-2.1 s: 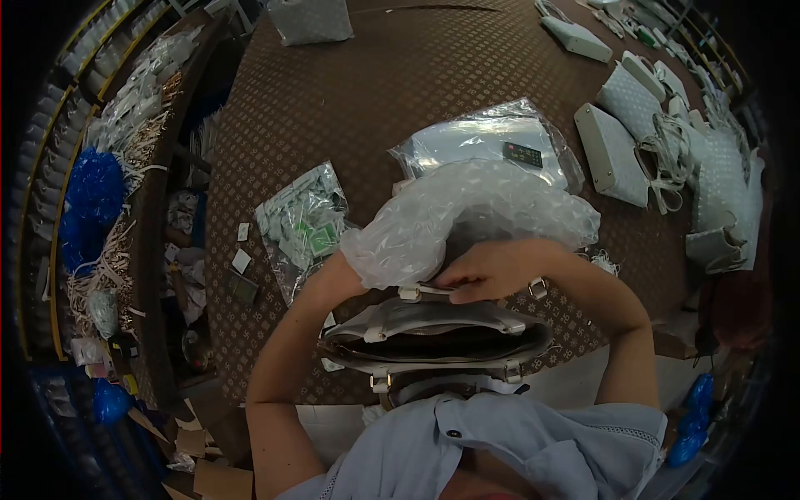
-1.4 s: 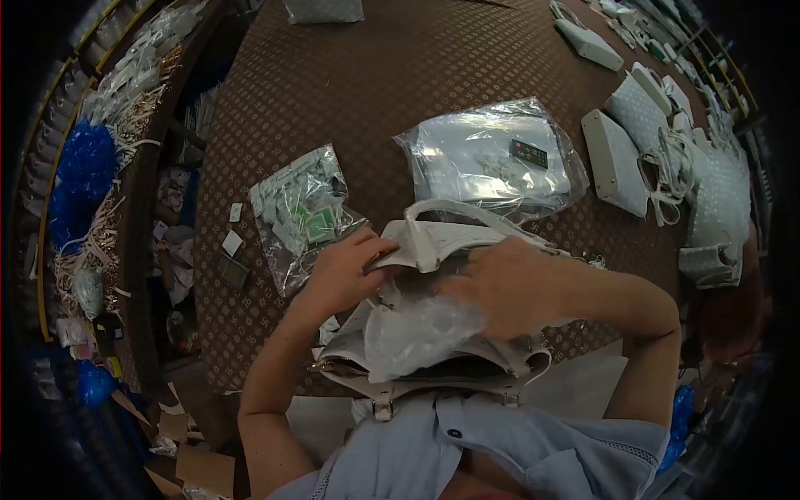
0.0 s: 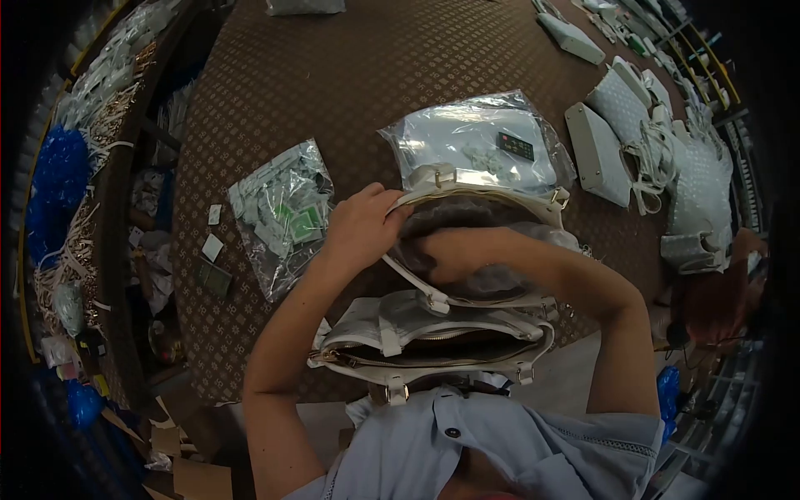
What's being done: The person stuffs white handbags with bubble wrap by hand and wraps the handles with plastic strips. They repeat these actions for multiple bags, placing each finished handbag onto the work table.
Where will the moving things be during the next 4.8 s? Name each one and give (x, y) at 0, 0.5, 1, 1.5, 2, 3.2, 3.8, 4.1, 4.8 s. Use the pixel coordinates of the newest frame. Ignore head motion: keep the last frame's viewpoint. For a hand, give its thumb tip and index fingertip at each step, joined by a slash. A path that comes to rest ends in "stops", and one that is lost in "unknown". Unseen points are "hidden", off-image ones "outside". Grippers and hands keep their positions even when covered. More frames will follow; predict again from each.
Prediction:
white handbag: (481, 244) (484, 234) (479, 237) (482, 240) (475, 250) (484, 249) (471, 254) (465, 258) (481, 257)
bubble wrap sheet: (488, 256) (501, 250) (494, 245) (502, 261) (473, 283) hidden (455, 273) (451, 277) (448, 274)
left hand: (408, 211)/(404, 202) (501, 273)/(490, 235) (483, 244)/(491, 244) (534, 224)/(495, 245) (525, 280)/(501, 277) unknown
right hand: (435, 282)/(413, 255) (538, 243)/(512, 205) (554, 234)/(541, 206) (596, 212)/(579, 193) (565, 222)/(554, 208) (558, 227)/(551, 217) (557, 224)/(551, 213) (557, 227)/(550, 216) (502, 267)/(489, 248)

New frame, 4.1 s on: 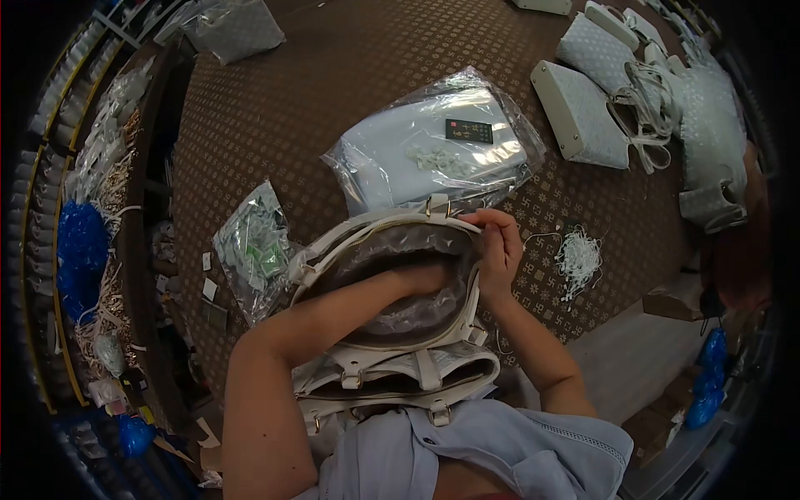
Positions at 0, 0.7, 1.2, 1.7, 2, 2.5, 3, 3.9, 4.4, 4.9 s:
white handbag: (388, 278) (391, 271) (410, 259) (407, 259) (371, 263) (381, 264) (386, 260) (510, 224) (450, 296) (462, 256)
bubble wrap sheet: (406, 290) (359, 300) (410, 249) (410, 252) (370, 274) (382, 275) (382, 275) (512, 232) (454, 329) (457, 267)
small white sachet: hidden hidden hidden (245, 359) (275, 348) (252, 304) (268, 282) (308, 282) stops
left hand: (461, 269)/(469, 263) (306, 300)/(308, 276) (303, 281)/(308, 264) (297, 284)/(305, 267) (302, 365)/(294, 355) (253, 319)/(250, 309) (260, 304)/(263, 272) (311, 426)/(307, 392) (336, 434)/(349, 417) (324, 394)/(313, 370)
right hand: (490, 225)/(477, 214) (368, 300)/(349, 281) (348, 321)/(343, 303) (360, 313)/(352, 301) (356, 325)/(337, 296) (407, 322)/(394, 305) (438, 321)/(426, 304) (561, 280)/(553, 277) (461, 386)/(451, 380) (470, 331)/(455, 307)

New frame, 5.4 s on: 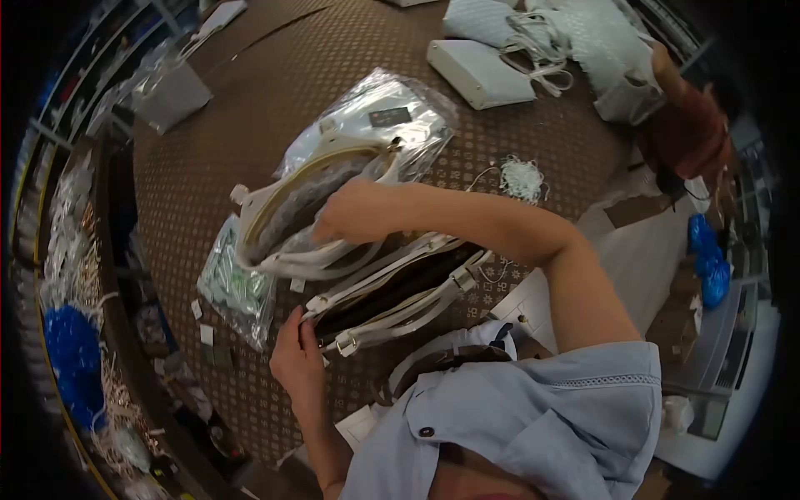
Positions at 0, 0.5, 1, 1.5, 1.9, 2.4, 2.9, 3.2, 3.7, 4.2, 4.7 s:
white handbag: (394, 294) (379, 299) (404, 287) stops
bubble wrap sheet: hidden hidden hidden (609, 31) (610, 24) (615, 3) outside outside outside (366, 93) (366, 453)
bubble wrap sheet: hidden hidden hidden hidden hidden hidden (595, 30) (605, 35) (534, 62) (518, 159) (518, 159)
left hand: (307, 323)/(301, 310) (284, 342)/(281, 328) (414, 245)/(402, 243) (423, 282)/(410, 283) (407, 318)/(399, 320) (382, 343)/(376, 347) (452, 391)/(447, 394) (438, 404)/(429, 406) (360, 406)/(351, 403) (357, 418)/(341, 402) outside/(333, 461)
right hand: (345, 237)/(327, 237) (505, 111)/(498, 106) (602, 38)/(610, 22) (615, 32)/(612, 25) (623, 34)/(623, 24) (627, 18)/(628, 7) (614, 6)/(617, 1) (613, 8)/outside (452, 103)/(431, 80) (438, 65)/(443, 60) (543, 413)/(516, 402)

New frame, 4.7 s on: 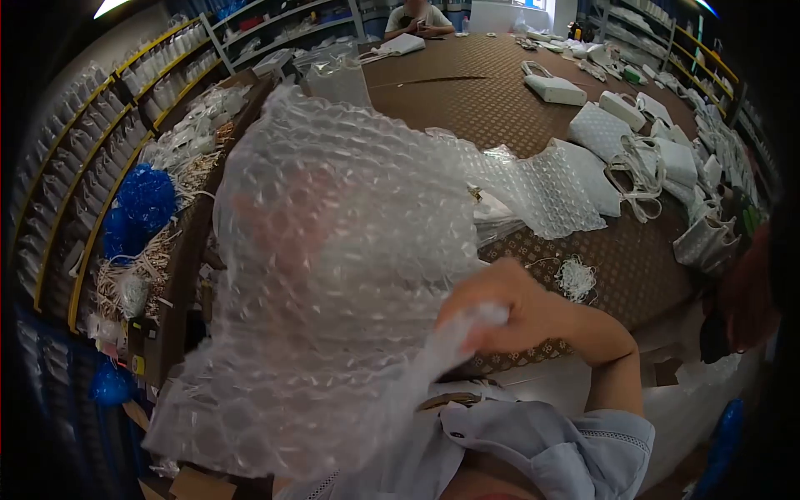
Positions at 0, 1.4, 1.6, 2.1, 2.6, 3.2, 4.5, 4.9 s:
bubble wrap sheet: (338, 287) (433, 339) (439, 334) (378, 213) (400, 154) (424, 333) (430, 319) (382, 264)
left hand: (259, 352)/(306, 315) (334, 301)/(338, 278) (349, 300)/(356, 276) (254, 347)/(267, 286) (350, 245)/(348, 238) (349, 291)/(359, 277) (367, 382)/(356, 353) (315, 320)/(300, 295)
right hand: (458, 341)/(445, 327) (527, 253)/(571, 159) (517, 264)/(515, 197) (503, 220)/(496, 209) (534, 186)/(530, 170) (507, 302)/(486, 286) (555, 340)/(536, 314) (514, 281)/(503, 257)

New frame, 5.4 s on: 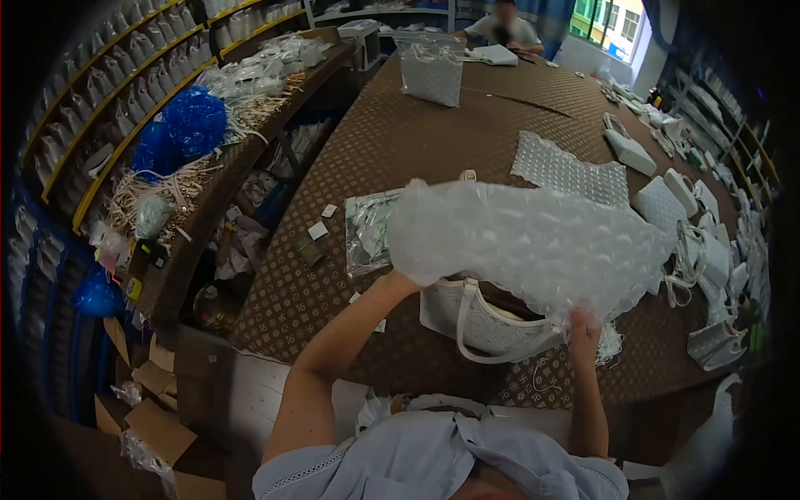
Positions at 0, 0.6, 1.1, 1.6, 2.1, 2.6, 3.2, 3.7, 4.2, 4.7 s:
white handbag: (490, 319) (491, 329) (488, 342) (479, 332) (474, 340) (473, 344) (489, 352) (483, 340) (494, 333) (494, 333)
bubble wrap sheet: (531, 247) (557, 247) (549, 281) (521, 282) (493, 290) hidden hidden (500, 295) (508, 272) (499, 269)
left hand: (457, 259)/(459, 238) (467, 286)/(478, 268) (483, 290)/(497, 271) (489, 289)/(503, 263) (475, 303)/(490, 279) unknown
right hand: (577, 311)/(568, 310) (587, 335)/(590, 321) (567, 358)/(571, 339) (537, 320)/(527, 306) (519, 344)/(517, 325) (504, 351)/(498, 332) (541, 348)/(532, 332) (533, 379)/(562, 308) (546, 334)/(549, 303) (557, 311)/(562, 300)

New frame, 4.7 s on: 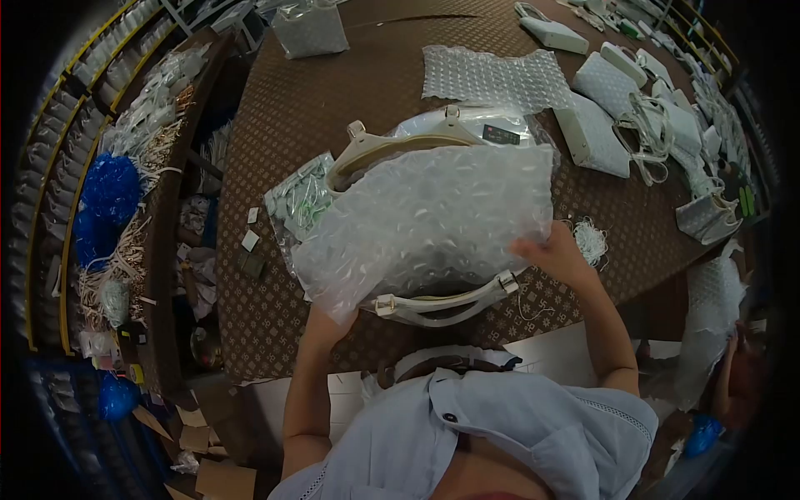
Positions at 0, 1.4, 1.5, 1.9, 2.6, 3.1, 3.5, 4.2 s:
white handbag: (444, 297) (434, 287) (433, 288) (422, 284) (438, 292) (439, 306) (429, 303) (433, 299)
bubble wrap sheet: (425, 225) (437, 318) (439, 319) (433, 308) (436, 352) (445, 360) (455, 342) (440, 309)
left hand: (363, 291)/(362, 269) (428, 327)/(439, 298) (404, 344)/(418, 317) (359, 352)/(388, 316) (420, 350)/(431, 317) (408, 375)/(426, 335) (398, 384)/(403, 335) (419, 311)/(431, 285)
right hand: (512, 250)/(515, 232) (455, 278)/(449, 271) (449, 277)/(446, 288) (442, 287)/(432, 294) (436, 339)/(429, 337) (471, 343)/(467, 335) (472, 321)/(462, 321) (460, 303)/(447, 284)

